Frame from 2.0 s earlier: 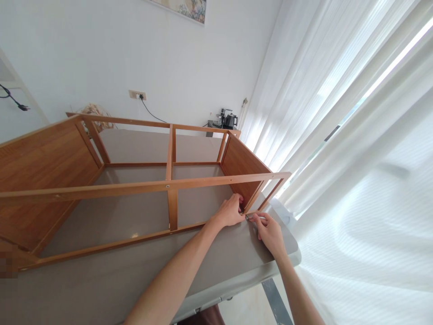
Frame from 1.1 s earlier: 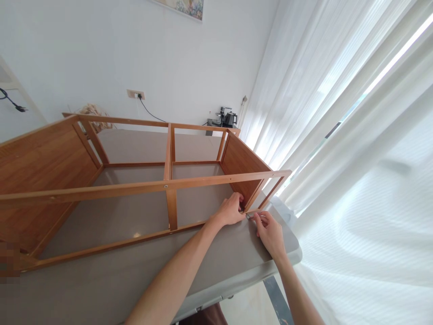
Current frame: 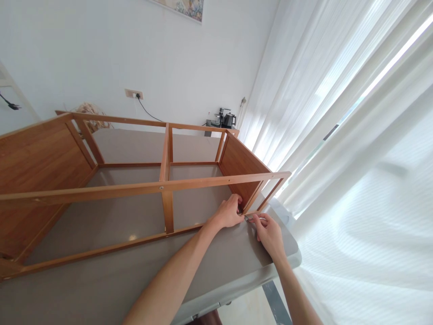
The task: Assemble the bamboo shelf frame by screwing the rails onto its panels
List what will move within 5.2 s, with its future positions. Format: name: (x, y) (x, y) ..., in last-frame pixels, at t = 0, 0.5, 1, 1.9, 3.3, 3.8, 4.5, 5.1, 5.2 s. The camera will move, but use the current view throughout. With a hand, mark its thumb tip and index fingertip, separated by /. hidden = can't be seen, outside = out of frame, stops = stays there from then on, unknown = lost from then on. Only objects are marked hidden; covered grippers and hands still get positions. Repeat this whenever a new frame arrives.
small metal hex key: (248, 220) (248, 220) (248, 219) (248, 218) (248, 220) (248, 221) (282, 228) hidden hidden
left hand: (243, 217)/(242, 204) (243, 217)/(242, 204) (243, 217)/(242, 204) (243, 217)/(242, 205) (244, 217)/(242, 204) (243, 217)/(242, 204) (247, 215)/(241, 204) (177, 260)/(176, 256) (159, 255)/(156, 248)
right hand: (255, 215)/(254, 221) (253, 218)/(252, 221) (254, 216)/(252, 221) (251, 221)/(249, 223) (251, 219)/(250, 222) (252, 219)/(252, 222) (287, 229)/(282, 221) (270, 222)/(274, 223) (269, 223)/(273, 223)

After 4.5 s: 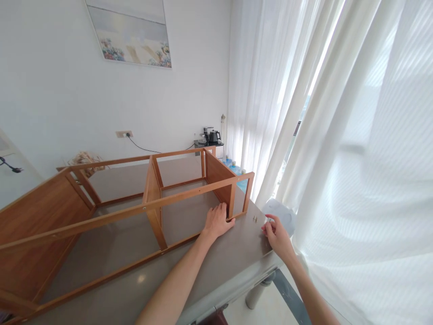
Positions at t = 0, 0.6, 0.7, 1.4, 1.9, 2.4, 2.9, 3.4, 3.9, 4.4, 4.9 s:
small metal hex key: (264, 224) hidden hidden hidden hidden hidden hidden (162, 257) stops
left hand: (233, 220)/(227, 211) (167, 272)/(167, 268) (152, 271)/(150, 266) (161, 257)/(154, 255) (158, 257)/(153, 257) (158, 259)/(155, 258) (152, 250)/(156, 248) (159, 247)/(158, 248) (158, 247)/(158, 249) (157, 248)/(157, 250) (154, 262)/(156, 242)
right hand: (267, 223)/(264, 218) (254, 222)/(260, 221) (254, 222)/(259, 222) (254, 222)/(258, 224) (254, 221)/(259, 223) (245, 227)/(250, 229) (169, 261)/(171, 261) (162, 262)/(165, 264) (163, 261)/(165, 262) (158, 259)/(165, 260) (162, 257)/(165, 259)

